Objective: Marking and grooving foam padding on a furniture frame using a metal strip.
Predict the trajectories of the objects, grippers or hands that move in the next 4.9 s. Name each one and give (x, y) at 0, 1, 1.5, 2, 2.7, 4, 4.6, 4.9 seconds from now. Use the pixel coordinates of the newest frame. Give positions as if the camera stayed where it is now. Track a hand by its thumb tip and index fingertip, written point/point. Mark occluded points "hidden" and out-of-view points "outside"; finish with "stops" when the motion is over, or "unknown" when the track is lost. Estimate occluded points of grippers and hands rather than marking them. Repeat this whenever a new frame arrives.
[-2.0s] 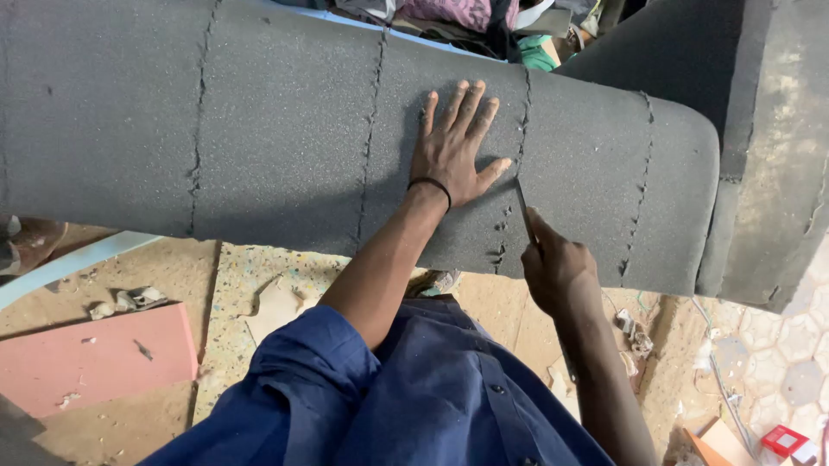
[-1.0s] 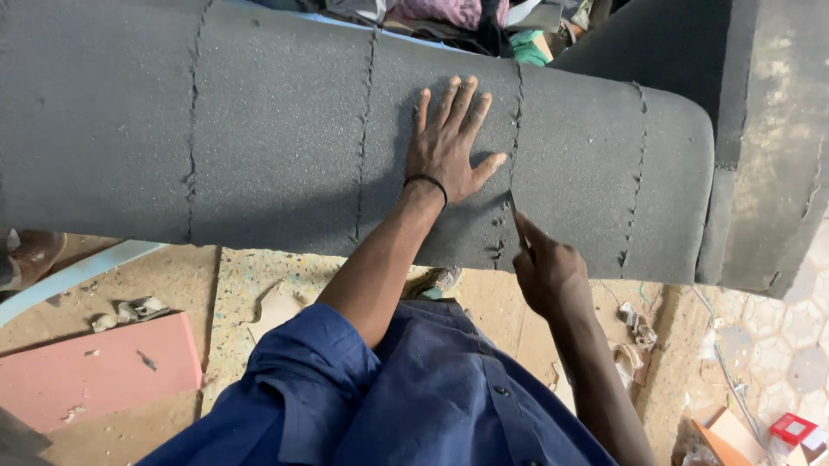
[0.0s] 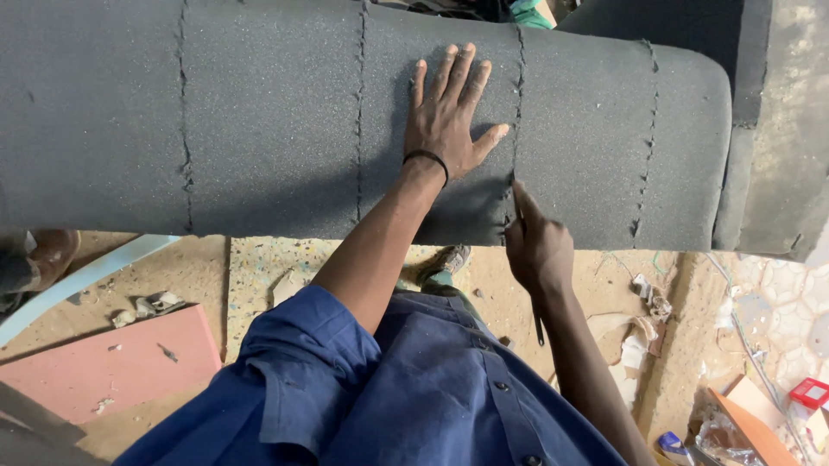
thin metal strip (hacksaw blade): (526, 256) (518, 278) (509, 282) (510, 317) (521, 366) (647, 184) stops
left hand: (505, 126)/(486, 61) (506, 125)/(486, 61) (503, 126)/(484, 61) (502, 127)/(483, 60) (506, 128)/(488, 60) (575, 102)/(519, 67) stops
right hand: (521, 224)/(515, 182) (511, 237)/(512, 200) (504, 251)/(505, 211) (503, 290)/(504, 248) (516, 374)/(517, 330) (641, 175)/(647, 142) stops

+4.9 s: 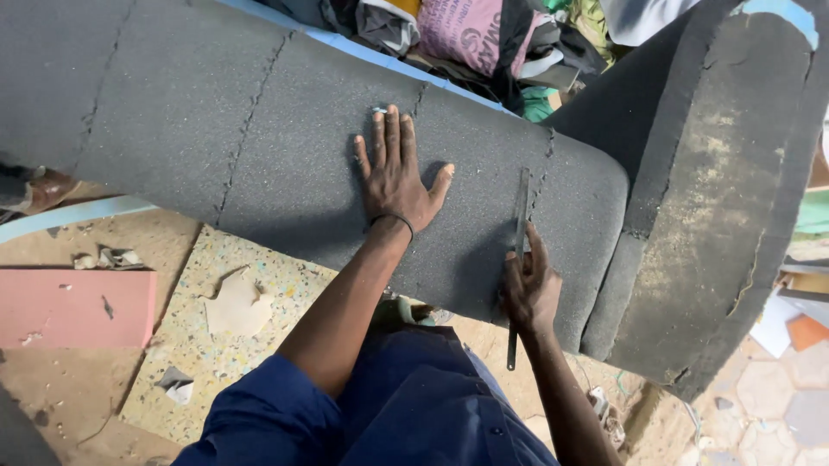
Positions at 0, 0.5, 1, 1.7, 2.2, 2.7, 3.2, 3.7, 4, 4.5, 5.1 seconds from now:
thin metal strip (hacksaw blade): (518, 269) (521, 268) (522, 269) (553, 213) (541, 211) (542, 215) stops
left hand: (452, 166)/(406, 120) (451, 167)/(407, 119) (452, 167)/(408, 118) (515, 199)/(496, 140) (514, 199)/(496, 141) (512, 196)/(502, 142) (513, 199)/(510, 152) stops
right hand: (511, 258)/(526, 227) (516, 254)/(532, 226) (517, 256)/(531, 229) (552, 202)/(570, 175) (537, 204)/(547, 177) stops

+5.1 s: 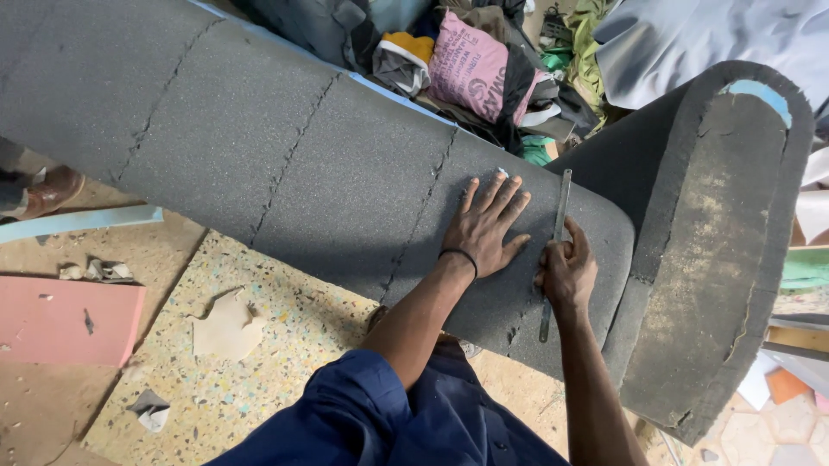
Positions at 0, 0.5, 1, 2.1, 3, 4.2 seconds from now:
thin metal strip (hacksaw blade): (556, 255) (555, 257) (555, 257) (578, 235) (602, 241) (582, 230)
left hand: (530, 236)/(527, 194) (530, 238)/(526, 195) (530, 238)/(526, 196) (532, 237)/(528, 194) (557, 200)/(561, 174) (560, 191)/(549, 183)
right hand: (555, 244)/(566, 221) (555, 244)/(566, 222) (555, 245)/(564, 224) (577, 223)/(572, 198) (599, 237)/(597, 208) (566, 210)/(561, 194)

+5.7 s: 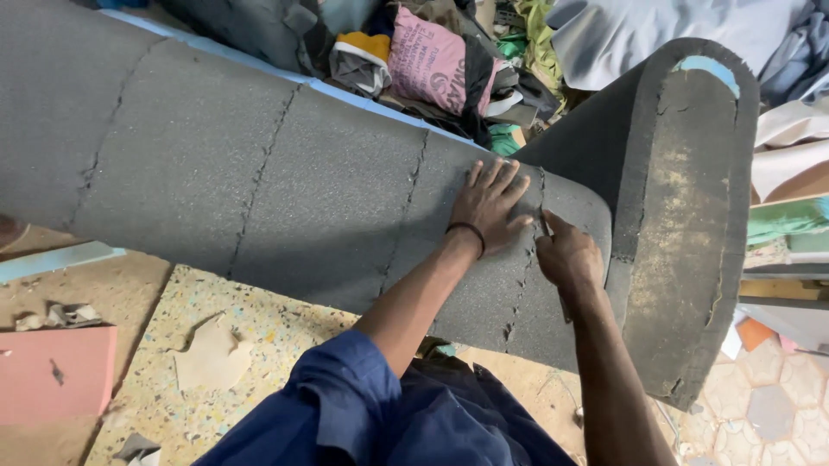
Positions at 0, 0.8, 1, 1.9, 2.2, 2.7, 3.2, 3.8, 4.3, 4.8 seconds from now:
thin metal strip (hacksaw blade): (554, 264) (557, 291) (549, 287) (539, 301) (518, 321) (518, 321) (518, 321) (546, 300) (558, 303) (562, 322)
left hand: (533, 220)/(527, 178) (522, 257)/(514, 206) (523, 259)/(514, 207) (519, 262)/(513, 208) (573, 251)/(549, 187) (574, 289)/(569, 218) (427, 189)/(417, 170) (520, 276)/(515, 228) stops
right hand: (544, 240)/(541, 216) (549, 268)/(544, 235) (541, 265)/(540, 232) (532, 269)/(536, 235) (592, 293)/(617, 254) (695, 323)/(638, 300) (504, 247)/(476, 236) (538, 267)/(543, 245) (548, 277)/(544, 250) (547, 298)/(542, 266)

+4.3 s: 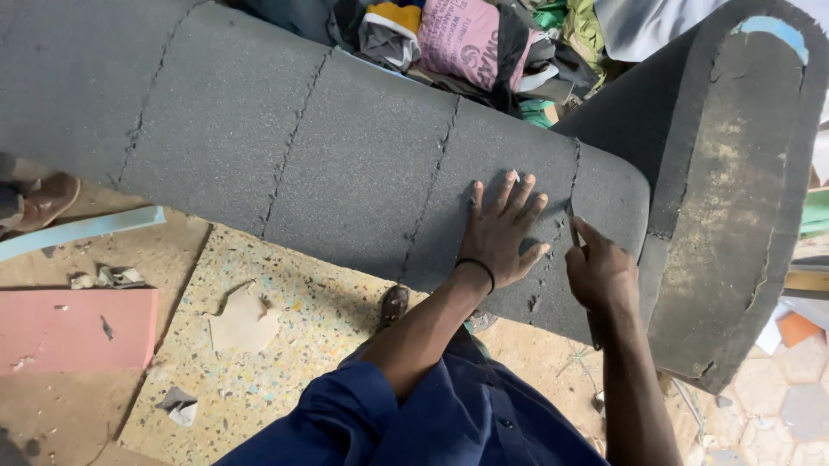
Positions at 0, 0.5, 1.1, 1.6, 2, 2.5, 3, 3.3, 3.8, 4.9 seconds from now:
thin metal strip (hacksaw blade): (584, 274) (587, 292) (573, 310) (564, 329) (559, 324) (555, 337) (547, 341) (541, 379) (538, 387) (528, 392)
right hand: (574, 251)/(572, 224) (573, 271)/(568, 240) (564, 287)/(564, 257) (558, 308)/(558, 274) (552, 297)/(549, 262) (549, 306)/(551, 271) (542, 307)/(544, 277) (539, 361)/(545, 325) (531, 376)/(539, 338) (523, 361)/(531, 322)

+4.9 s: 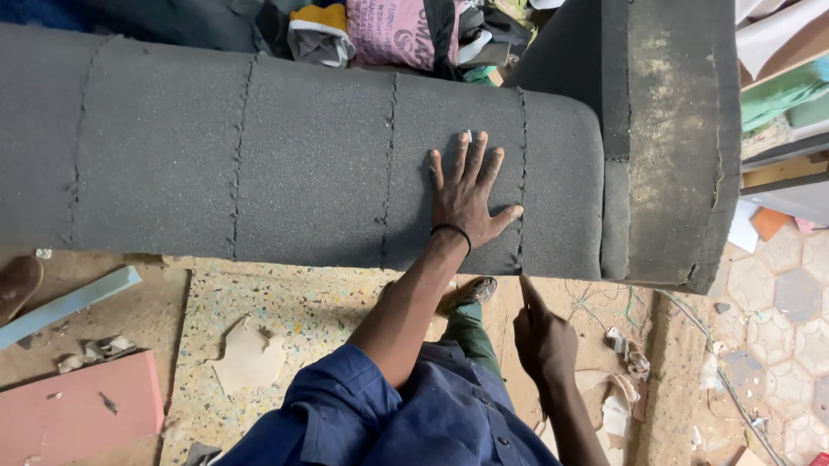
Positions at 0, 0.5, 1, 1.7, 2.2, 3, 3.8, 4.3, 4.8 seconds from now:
thin metal strip (hacksaw blade): (534, 339) (530, 334) (539, 289) (552, 224) (553, 223) (563, 126) (547, 114) (579, 166) (563, 223)
left hand: (519, 209)/(499, 147) (522, 208)/(502, 144) (528, 206)/(505, 148) (519, 187)/(497, 152) (535, 116)/(520, 86) (524, 112)/(515, 96) (524, 108)/(514, 96) (524, 106)/(518, 90) (523, 140)/(512, 100)

